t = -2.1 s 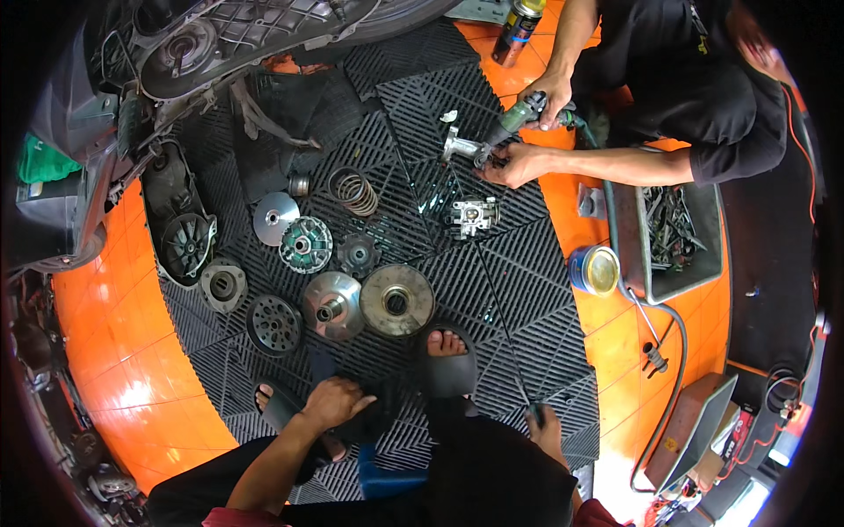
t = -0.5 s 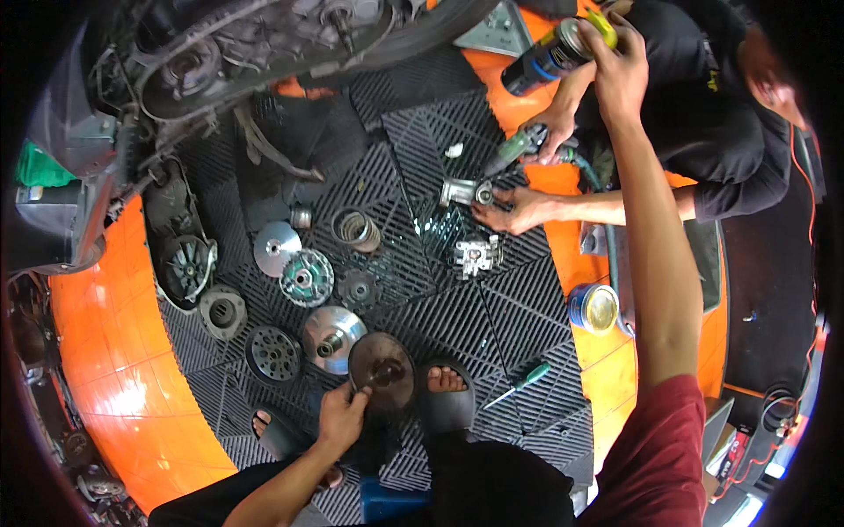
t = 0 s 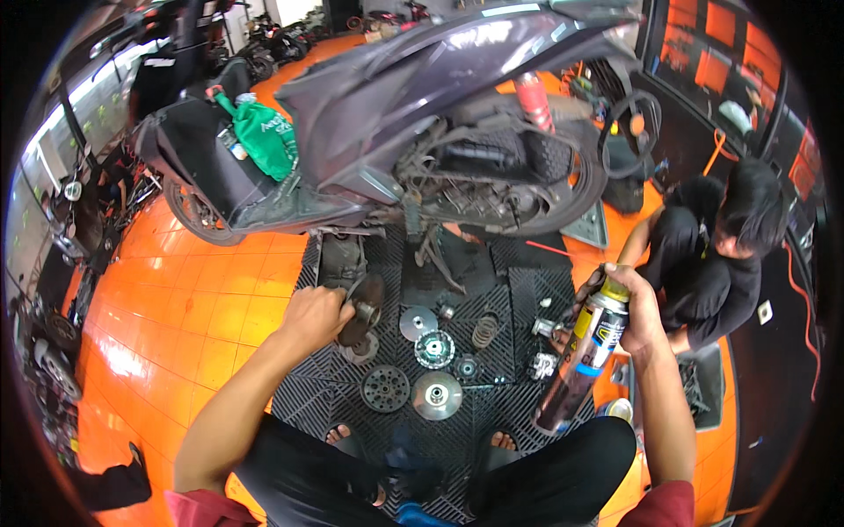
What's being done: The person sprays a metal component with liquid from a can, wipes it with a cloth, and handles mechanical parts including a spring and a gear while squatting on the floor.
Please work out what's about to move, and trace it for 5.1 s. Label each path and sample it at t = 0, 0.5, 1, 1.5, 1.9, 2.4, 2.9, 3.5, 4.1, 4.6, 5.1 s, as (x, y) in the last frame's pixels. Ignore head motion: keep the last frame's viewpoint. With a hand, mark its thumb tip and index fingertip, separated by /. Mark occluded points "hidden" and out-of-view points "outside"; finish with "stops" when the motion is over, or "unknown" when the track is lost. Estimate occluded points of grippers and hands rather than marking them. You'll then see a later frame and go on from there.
brownish metal pulley disc with hub: (361, 311) (367, 306) (382, 310) (384, 317) (385, 320) (382, 311) (381, 311) (381, 307) (372, 301) (372, 283) (377, 291)
spray can with yellow cap: (584, 356) (484, 502) (448, 409) (445, 406) (448, 409) (456, 408) stops
left hand: (347, 305)/(332, 309) (344, 291)/(337, 295) (368, 293)/(353, 297) (373, 301)/(356, 306) (374, 302)/(358, 304) (366, 296)/(354, 298) (364, 295)/(352, 298) (363, 292)/(353, 295) (344, 279)/(341, 275) (336, 273)/(344, 285) (343, 278)/(352, 291)
right hand: (611, 263)/(595, 282) (482, 460)/(471, 459) (406, 381)/(423, 365) (399, 387)/(420, 365) (400, 386)/(420, 365) (410, 382)/(433, 370) (418, 378)/(438, 368) (423, 374)/(439, 366) (440, 366)/(443, 357) (434, 374)/(443, 361) (432, 375)/(441, 366)

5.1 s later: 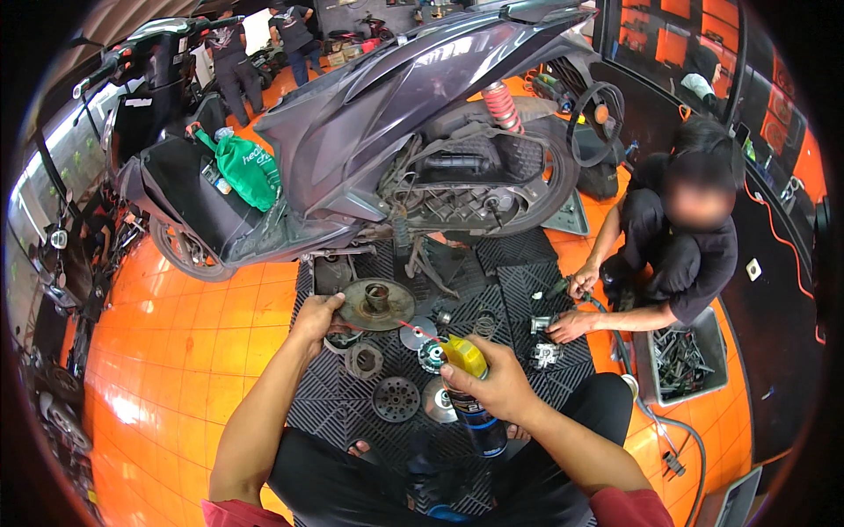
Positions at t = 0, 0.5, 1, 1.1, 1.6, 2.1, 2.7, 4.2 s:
brownish metal pulley disc with hub: (374, 303) (355, 340) (378, 341) (381, 340) (380, 337) (379, 336) (383, 337) (372, 359)
spray can with yellow cap: (475, 398) (500, 394) (497, 403) (498, 403) (505, 402) (507, 399) (512, 397) (650, 429)
left hand: (342, 294)/(351, 306) (346, 322)/(360, 311) (352, 336)/(360, 328) (356, 333)/(363, 326) (355, 329)/(361, 324) (355, 330)/(361, 325) (360, 328)/(363, 326) (347, 337)/(353, 330)
right hand: (443, 371)/(449, 362) (466, 366)/(471, 356) (459, 381)/(463, 369) (461, 379)/(465, 367) (466, 380)/(466, 366) (477, 369)/(469, 356) (482, 361)/(470, 349) (646, 425)/(670, 421)

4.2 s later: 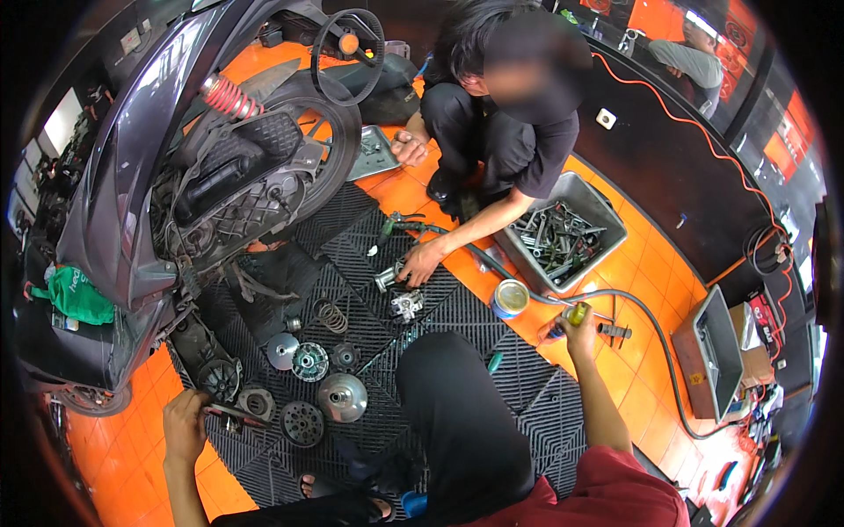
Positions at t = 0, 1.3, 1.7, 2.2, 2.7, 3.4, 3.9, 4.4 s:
brownish metal pulley disc with hub: (235, 416) (196, 383) (195, 385) (213, 378) (202, 386) (249, 402) (266, 411) (243, 405)
spray can with yellow cap: (563, 323) hidden hidden hidden (563, 345) stops
dark blue cloth: (365, 466) hidden (283, 430) (234, 452) (231, 421) (229, 464) (257, 482) (267, 436)
left hand: (204, 410)/(203, 401) (167, 365)/(166, 366) (161, 368)/(162, 369) (178, 363)/(182, 363) (170, 371)/(175, 375) (226, 397)/(233, 375) (251, 401)/(256, 391) (219, 375)/(212, 372)
right hand: (557, 319)/(582, 302) (371, 470)/(352, 456) (273, 394)/(271, 363) (266, 434)/(257, 418) (265, 415)/(246, 397) (277, 435)/(244, 438) (297, 449)/(271, 446) (264, 384)/(272, 385)

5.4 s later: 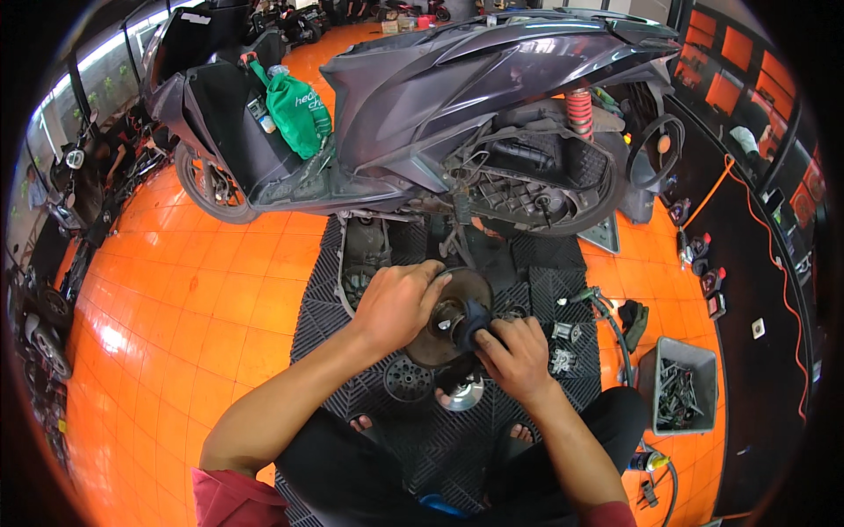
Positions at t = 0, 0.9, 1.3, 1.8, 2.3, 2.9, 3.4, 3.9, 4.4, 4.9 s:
brownish metal pulley disc with hub: (447, 318) (444, 279) (443, 332) (436, 385) (433, 398) (441, 369) (424, 310) (432, 319) (438, 308) (480, 271)
dark blue cloth: (468, 340) (488, 325) (519, 395) (490, 400) (470, 401) (480, 380) (458, 367) (478, 334) (455, 362) (472, 356)
left hand: (446, 277)/(438, 273) (415, 246)/(404, 241) (440, 288)/(421, 277) (451, 332)/(424, 345) (453, 351)/(426, 359) (442, 327)/(422, 337) (421, 276)/(405, 285) (429, 283)/(411, 292) (440, 283)/(421, 287) (460, 287)/(459, 270)
right hand: (481, 350)/(480, 332) (523, 277)/(504, 273) (484, 354)/(466, 325) (472, 382)/(453, 378) (463, 400)/(449, 396) (467, 371)/(471, 356) (450, 320)/(453, 320) (481, 346)/(464, 329) (448, 347)/(452, 326) (485, 301)/(475, 304)

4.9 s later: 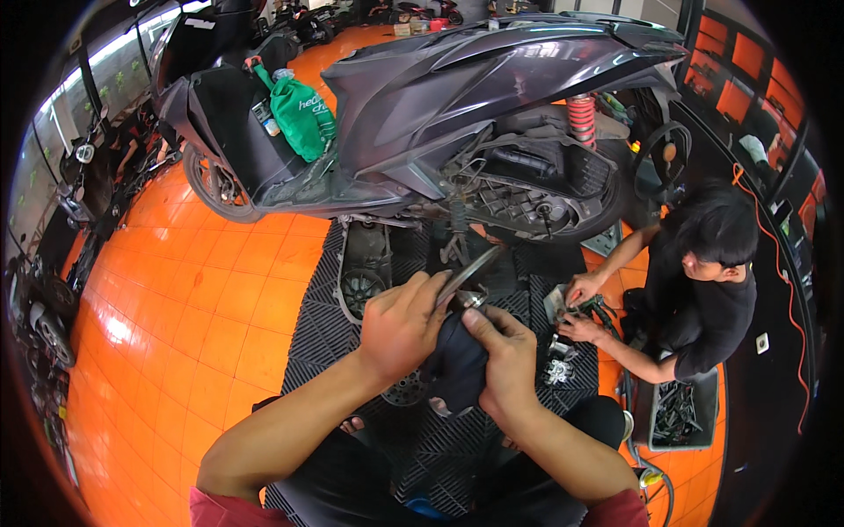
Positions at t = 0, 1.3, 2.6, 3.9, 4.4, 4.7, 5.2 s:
brownish metal pulley disc with hub: (467, 281) (446, 327) (428, 313) (394, 307) (425, 320) (444, 326) (458, 326)
dark blue cloth: (455, 365) (485, 360) (524, 349) (459, 372) (493, 392) (480, 408) (471, 400)
left hand: (446, 296)/(445, 278) (436, 280)/(420, 288) (411, 272)/(393, 283) (368, 259)/(351, 283) (411, 281)/(397, 289) (434, 293)/(419, 299) (454, 319)/(441, 316)
right hand: (470, 311)/(462, 313) (482, 343)/(486, 324) (539, 303)/(520, 303) (478, 329)/(470, 327) (476, 338)/(473, 334) (468, 343)/(469, 341) (460, 346)/(468, 343)

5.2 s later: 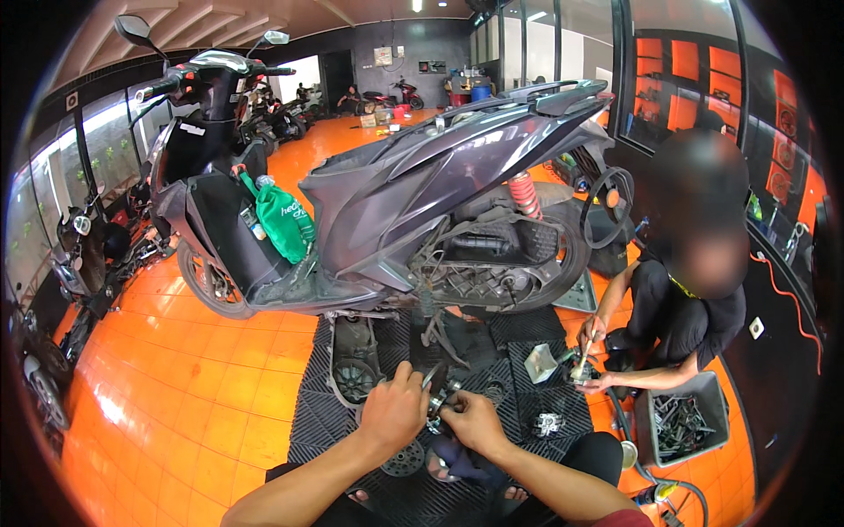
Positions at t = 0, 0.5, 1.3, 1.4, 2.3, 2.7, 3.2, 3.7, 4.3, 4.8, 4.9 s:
brownish metal pulley disc with hub: (433, 393) (436, 397) (415, 460) (418, 447) (422, 428) (437, 421) (418, 451) (421, 467) (424, 383) (433, 377) (413, 375)
dark blue cloth: (459, 456) (458, 443) (460, 455) (471, 437) (475, 452) (477, 428) (463, 488) (477, 494) (501, 445) (489, 412) (457, 419)
left hand: (429, 387)/(418, 386) (424, 398)/(418, 393) (420, 426)/(411, 433) (418, 409)/(413, 420) (416, 399)/(402, 406) (423, 406)/(408, 402) (406, 429)/(396, 423) (426, 440)/(413, 439) (406, 370)/(401, 368) (416, 356)/(406, 362) (394, 349)/(386, 358)
right hand: (441, 411)/(449, 409) (447, 410)/(459, 404) (440, 445)/(430, 432) (460, 406)/(454, 399) (454, 426)/(457, 417) (459, 418)/(468, 409) (446, 460)/(447, 451) (440, 466)/(433, 450) (480, 387)/(470, 375) (509, 423)/(505, 419) (473, 417)/(465, 425)

